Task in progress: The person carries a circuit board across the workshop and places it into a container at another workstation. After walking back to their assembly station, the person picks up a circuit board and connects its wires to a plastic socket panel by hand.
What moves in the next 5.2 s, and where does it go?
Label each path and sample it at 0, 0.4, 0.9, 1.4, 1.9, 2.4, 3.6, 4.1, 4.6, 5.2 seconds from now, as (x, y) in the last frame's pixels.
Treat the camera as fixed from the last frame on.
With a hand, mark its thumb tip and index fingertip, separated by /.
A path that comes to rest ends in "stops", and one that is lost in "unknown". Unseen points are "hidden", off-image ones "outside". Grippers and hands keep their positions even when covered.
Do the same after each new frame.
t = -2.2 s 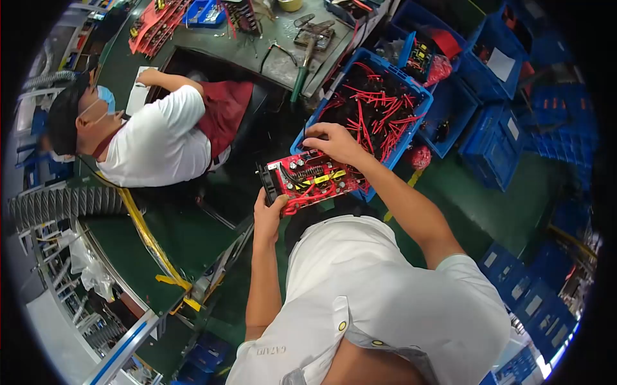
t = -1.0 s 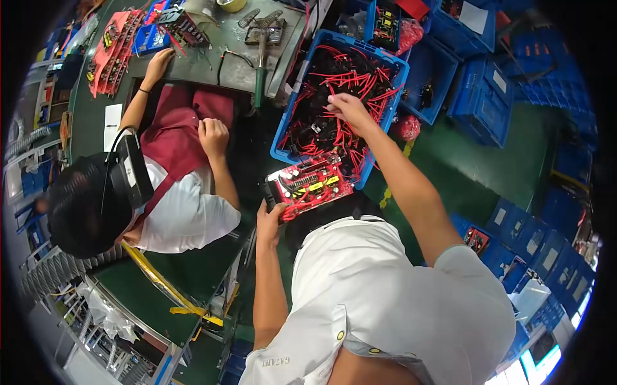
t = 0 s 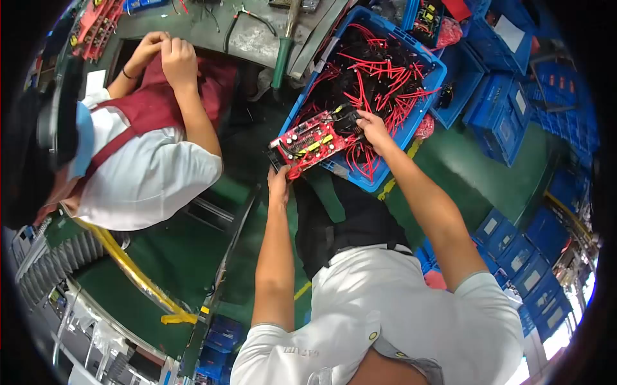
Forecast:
red circuit board with black end panels: (313, 141) (308, 133) (307, 134) (306, 136) (316, 148) (303, 143) (310, 151) (448, 202) (525, 238) (564, 208)
left hand: (288, 167)/(285, 161) (283, 155)/(282, 149) (280, 148)/(273, 141) (290, 232)/(281, 230) (293, 251)/(288, 246) (319, 299)/(319, 297) (288, 150)/(276, 145) (449, 215)/(436, 193) (536, 229)/(536, 219) (571, 203)/(571, 196)
right hand: (356, 121)/(353, 112) (353, 121)/(351, 113) (351, 134)/(346, 126) (348, 136)/(345, 129) (354, 138)/(353, 132) (363, 181)/(362, 173) (380, 288)/(381, 286) (463, 263)/(460, 261) (529, 264)/(529, 256) (562, 231)/(560, 228)

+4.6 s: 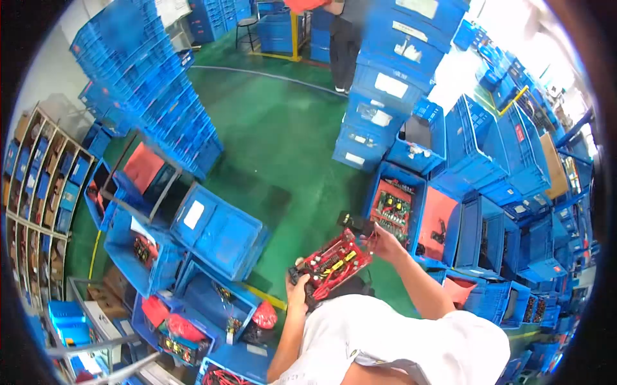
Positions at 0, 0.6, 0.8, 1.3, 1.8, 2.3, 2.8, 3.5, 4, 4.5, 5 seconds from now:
red circuit board with black end panels: (333, 264) (283, 118) (283, 87) (306, 49) (321, 43) (309, 37) (303, 33) (306, 27) (319, 34) (355, 25) (397, 36)
left hand: (306, 274)/(296, 264) (264, 115)/(257, 115) (266, 87)/(262, 89) (293, 43)/(292, 44) (309, 35)/(309, 38) (296, 32)/(296, 35) (289, 28)/(290, 30) (293, 22)/(294, 24) (308, 25)/(308, 27) (343, 19)/(343, 21) (392, 29)/(391, 32)
right hand: (376, 222)/(364, 226) (320, 99)/(318, 102) (311, 70)/(308, 72) (330, 43)/(329, 45) (342, 38)/(342, 41) (328, 33)/(330, 35) (323, 28)/(324, 29) (328, 22)/(327, 25) (341, 35)/(337, 36) (371, 24)/(370, 26) (408, 35)/(407, 37)

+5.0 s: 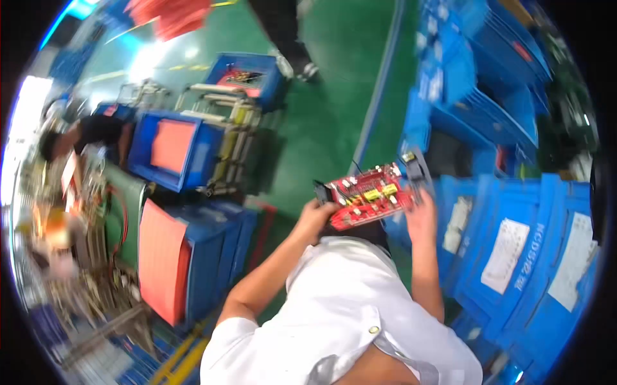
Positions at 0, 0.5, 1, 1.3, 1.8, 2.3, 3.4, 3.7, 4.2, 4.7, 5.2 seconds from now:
red circuit board with black end panels: (367, 195) (325, 33) outside outside outside outside (102, 28) (94, 37) (84, 47) (76, 59) (71, 65)
left hand: (335, 206)/(335, 204) (300, 46)/(301, 49) outside outside outside outside (100, 32)/(101, 33) (93, 40)/(94, 41) (82, 51)/(82, 52) (75, 61)/(76, 62) (69, 68)/(70, 69)
right hand: (424, 191)/(417, 187) (369, 19)/(363, 21) outside outside outside outside (106, 19)/(107, 21) (96, 29)/(96, 30) (88, 38)/(88, 39) (77, 52)/(77, 53) (74, 58)/(74, 58)

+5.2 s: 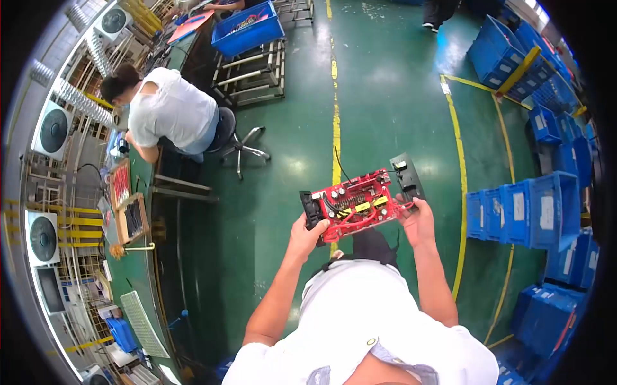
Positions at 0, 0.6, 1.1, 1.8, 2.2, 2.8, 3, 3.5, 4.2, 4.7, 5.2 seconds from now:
red circuit board with black end panels: (357, 205) (332, 109) (297, 63) (276, 43) (260, 39) (258, 29) (254, 30) (240, 32) (228, 42) (221, 45) (229, 44)
left hand: (325, 221)/(322, 213) (296, 78)/(295, 81) (269, 29)/(268, 32) (254, 16)/(253, 18) (237, 9)/(236, 12) (241, 1)/(238, 4) (237, 1)/(235, 4) (219, 7)/(218, 10) (208, 18)/(206, 21) (205, 23)/(203, 27) (211, 23)/(208, 27)
right hand: (414, 197)/(408, 191) (347, 44)/(344, 48) (314, 6)/(313, 10) outside outside outside outside outside (218, 3)/(219, 3) (213, 6)/(215, 7) (221, 7)/(223, 8)

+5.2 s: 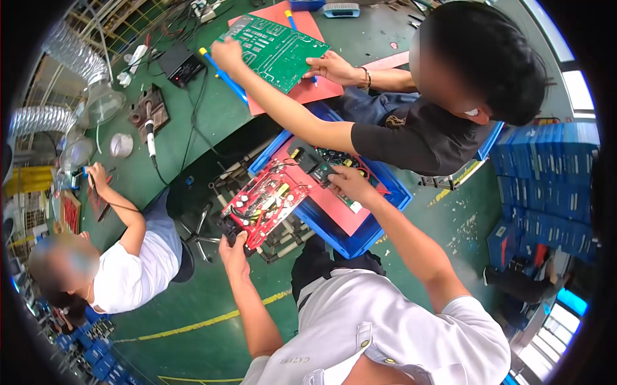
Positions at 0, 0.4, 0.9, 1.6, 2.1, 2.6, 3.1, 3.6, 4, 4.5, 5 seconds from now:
red circuit board with black end panels: (269, 201) (275, 205) (302, 193) (358, 109) (367, 25) (367, 25) (367, 25) hidden hidden hidden hidden
left hand: (243, 232)/(237, 224) (249, 244)/(243, 236) (274, 232)/(268, 222) (318, 169)/(284, 141) (281, 261)/(276, 250) (282, 279)/(283, 274) (308, 330)/(308, 327) (285, 349)/(283, 345) (280, 373)/(279, 371) (247, 361)/(247, 361) (189, 384)/(189, 383)
right hand: (329, 177)/(329, 182) (337, 189)/(334, 194) (367, 190)/(361, 187) (351, 153)/(352, 152) (389, 201)/(383, 198) (404, 217)/(399, 216) (387, 243)/(384, 243) (342, 260)/(343, 262) (239, 291)/(240, 292) (165, 333)/(166, 334) (150, 334)/(150, 334)

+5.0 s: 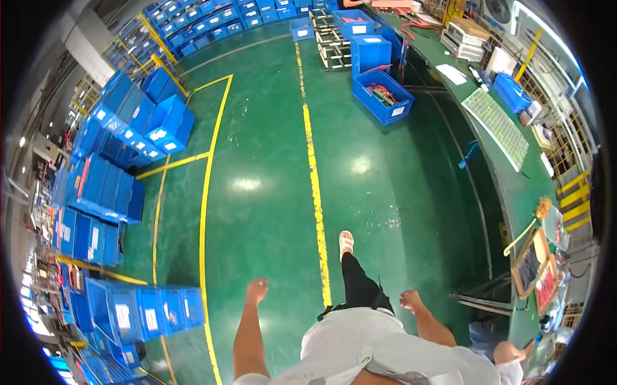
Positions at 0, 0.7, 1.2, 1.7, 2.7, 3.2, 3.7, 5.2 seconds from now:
left hand: (263, 285)/(265, 285) (272, 161)/(272, 161) (251, 78)/(252, 80) (242, 54)/(242, 55) (246, 20)/(247, 20) (259, 9)/(259, 9) outside outside
right hand: (399, 296)/(400, 298) (356, 125)/(357, 127) (327, 80)/(328, 82) (298, 42)/(298, 43) (283, 19)/(283, 20) (288, 6)/(288, 6) (293, 5)/(294, 6) outside

